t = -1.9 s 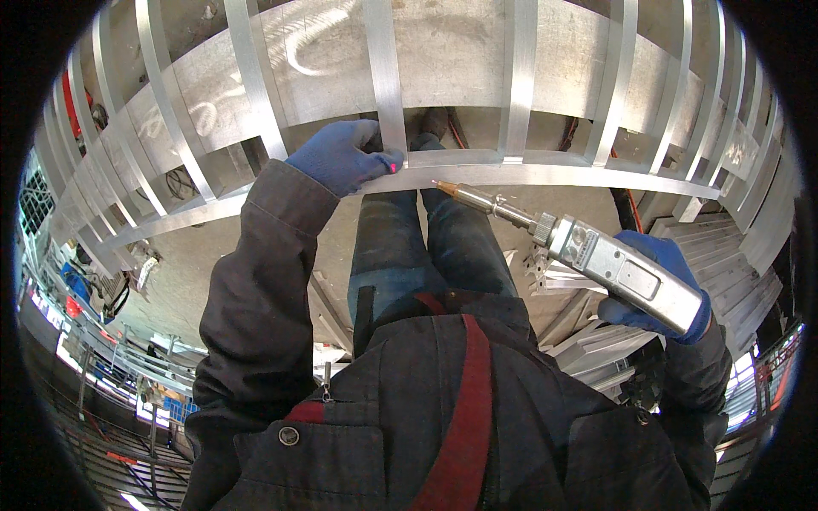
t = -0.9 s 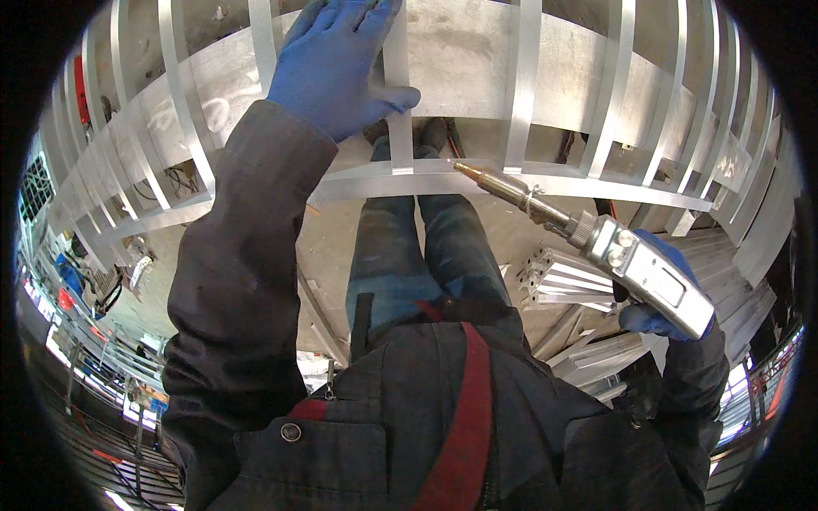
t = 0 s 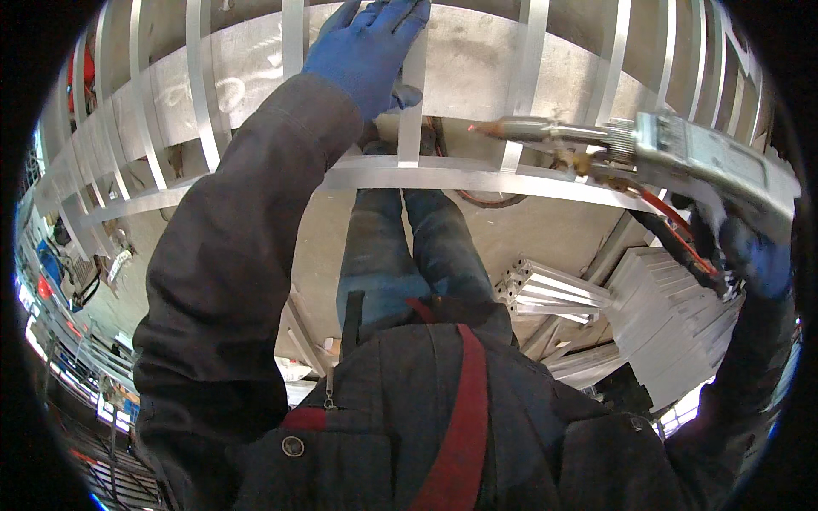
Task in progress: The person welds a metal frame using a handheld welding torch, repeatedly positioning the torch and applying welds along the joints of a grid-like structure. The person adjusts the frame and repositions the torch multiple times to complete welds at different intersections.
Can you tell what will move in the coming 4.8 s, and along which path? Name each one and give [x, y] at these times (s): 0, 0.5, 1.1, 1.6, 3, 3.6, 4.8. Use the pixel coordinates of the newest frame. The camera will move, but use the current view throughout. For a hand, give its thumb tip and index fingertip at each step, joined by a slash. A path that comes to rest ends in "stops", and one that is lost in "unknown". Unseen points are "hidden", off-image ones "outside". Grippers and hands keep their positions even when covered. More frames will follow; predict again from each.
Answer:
silver handheld laser welding torch: [665, 151] [541, 111] [524, 112] [521, 112] [543, 123] [554, 298] [407, 324]
right hand: [687, 209]/[682, 169] [570, 159]/[562, 115] [557, 158]/[542, 108] [556, 158]/[537, 104] [584, 173]/[566, 127] [577, 357]/[572, 307] [406, 377]/[417, 324]

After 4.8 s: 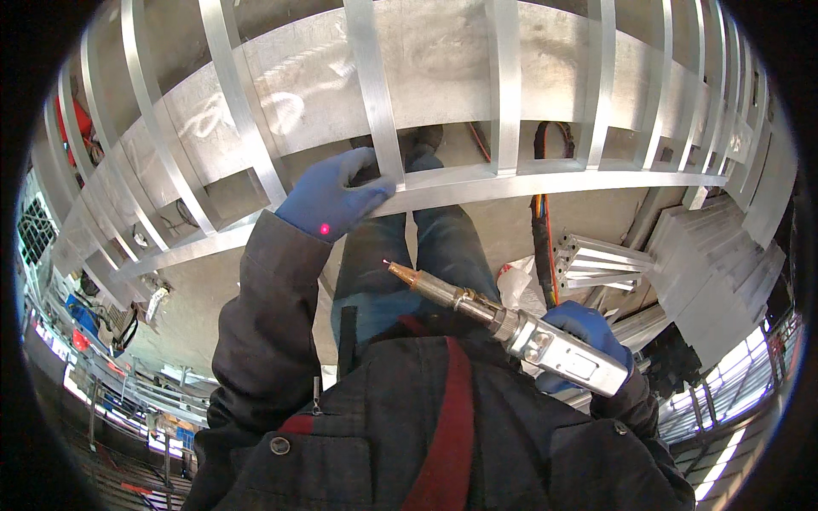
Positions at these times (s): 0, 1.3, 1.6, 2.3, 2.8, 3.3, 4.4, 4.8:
silver handheld laser welding torch: [527, 336] [539, 325] [576, 309] [723, 237] [597, 139] [513, 117] [507, 112] [503, 115]
left hand: [389, 185]/[385, 162] [354, 159]/[336, 120] [375, 89]/outside [380, 99]/outside [378, 90]/outside [378, 98]/[366, 2] [378, 94]/[366, 2] [379, 74]/[366, 6]
right hand: [532, 387]/[537, 334] [541, 379]/[545, 322] [556, 372]/[563, 308] [708, 325]/[705, 269] [658, 220]/[652, 141] [547, 181]/[538, 108] [546, 175]/[523, 100] [539, 179]/[508, 111]

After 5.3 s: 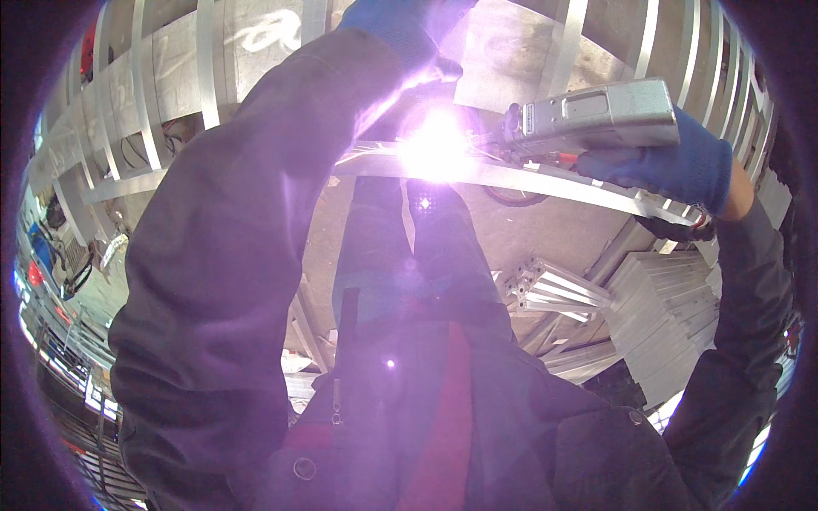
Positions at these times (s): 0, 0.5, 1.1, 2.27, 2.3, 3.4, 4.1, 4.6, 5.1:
silver handheld laser welding torch: [575, 121] [646, 232] [571, 375] [554, 309] [548, 311] [507, 270] [504, 262] [504, 267] [510, 268]
left hand: [495, 52]/outside [443, 66]/outside [419, 59]/outside [238, 135]/[241, 120] [235, 139]/[238, 125] [317, 153]/[315, 143] [314, 153]/[314, 140] [315, 152]/[314, 139] [310, 76]/outside
right hand: [593, 176]/[576, 127] [655, 288]/[657, 243] [564, 405]/[567, 383] [540, 377]/[535, 310] [531, 383]/[525, 312] [473, 338]/[474, 309] [474, 332]/[480, 290] [477, 335]/[479, 290] [486, 344]/[483, 292]

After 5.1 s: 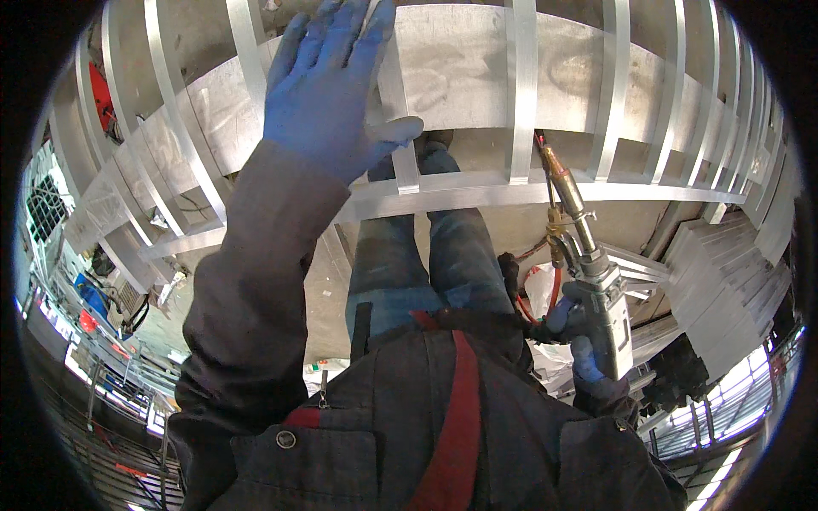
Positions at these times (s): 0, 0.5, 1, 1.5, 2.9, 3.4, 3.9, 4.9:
silver handheld laser welding torch: [599, 278] [633, 278] [662, 259] [649, 260] [567, 140] [526, 140] [519, 142] [531, 145]
left hand: [397, 119]/[380, 10] [403, 124]/[396, 18] [401, 123]/[389, 23] [400, 136]/[392, 42] [400, 128]/[395, 27] [396, 125]/[391, 33] [395, 137]/[392, 37] [371, 84]/[377, 17]
right hand: [588, 349]/[576, 300] [609, 346]/[588, 290] [636, 336]/[615, 277] [627, 337]/[614, 277] [591, 215]/[586, 145] [553, 209]/[548, 138] [540, 208]/[543, 142] [557, 206]/[541, 155]

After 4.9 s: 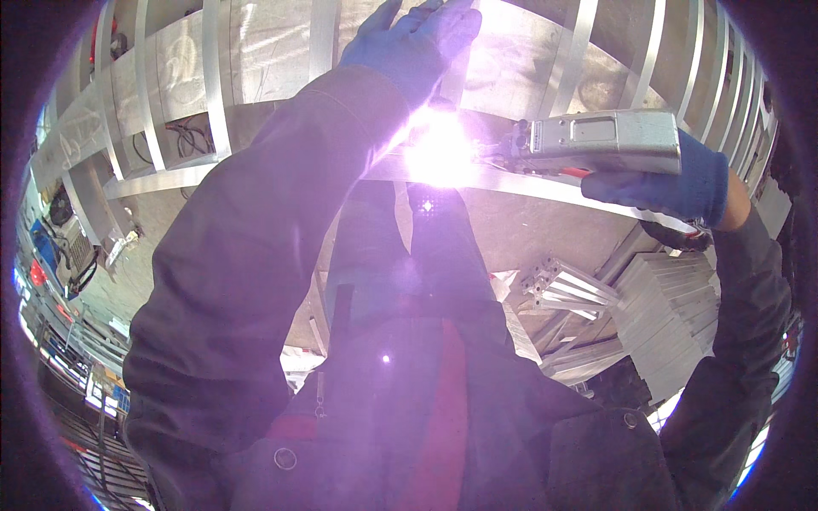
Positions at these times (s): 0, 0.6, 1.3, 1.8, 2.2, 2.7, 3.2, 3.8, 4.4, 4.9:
silver handheld laser welding torch: [578, 141] [641, 239] [589, 370] [584, 371] [552, 383] [461, 374] [458, 320] [484, 281] [483, 276] [479, 276]
left hand: [493, 43]/outside [441, 95]/[477, 15] [424, 100]/[466, 12] unknown
right hand: [594, 192]/[579, 151] [648, 299]/[645, 244] [584, 409]/[580, 384] [574, 410]/[571, 379] [536, 421]/[539, 388] [416, 427]/[429, 378] [434, 371]/[444, 326] [467, 336]/[466, 300] [465, 331]/[462, 301] [463, 333]/[458, 306]

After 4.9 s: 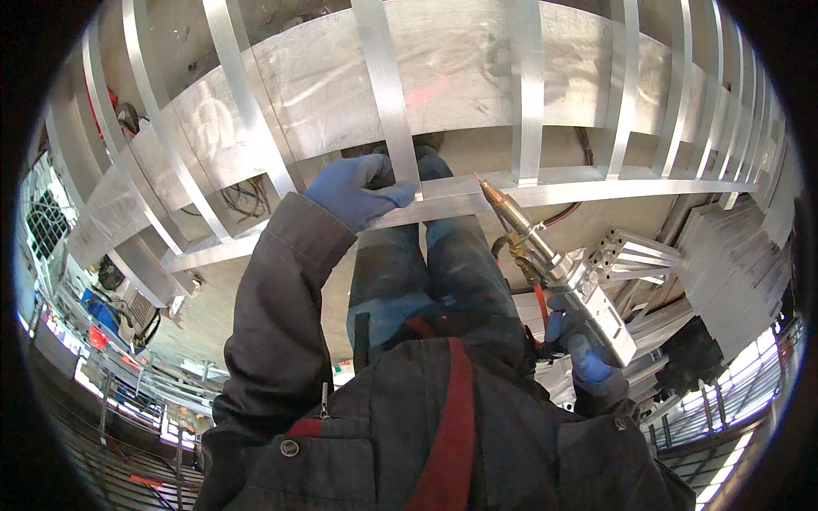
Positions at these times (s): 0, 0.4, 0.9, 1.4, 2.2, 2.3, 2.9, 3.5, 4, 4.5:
silver handheld laser welding torch: [578, 284] [575, 291] [577, 288] [576, 289] [627, 277] [659, 271] [726, 245] [605, 219] [577, 177] [557, 150]
left hand: [412, 191]/[399, 184] [410, 191]/[400, 188] [406, 191]/[397, 187] [411, 192]/[400, 180] [409, 124]/[393, 17] [414, 133]/[388, 22] [412, 135]/[390, 24] [415, 126]/[395, 19] stops
right hand: [571, 342]/[561, 314] [563, 344]/[562, 314] [569, 341]/[560, 311] [575, 338]/[560, 310] [624, 322]/[596, 293] [648, 321]/[622, 292] [735, 327]/[727, 281] [634, 297]/[630, 237] [603, 250]/[605, 178] [586, 219]/[586, 148]

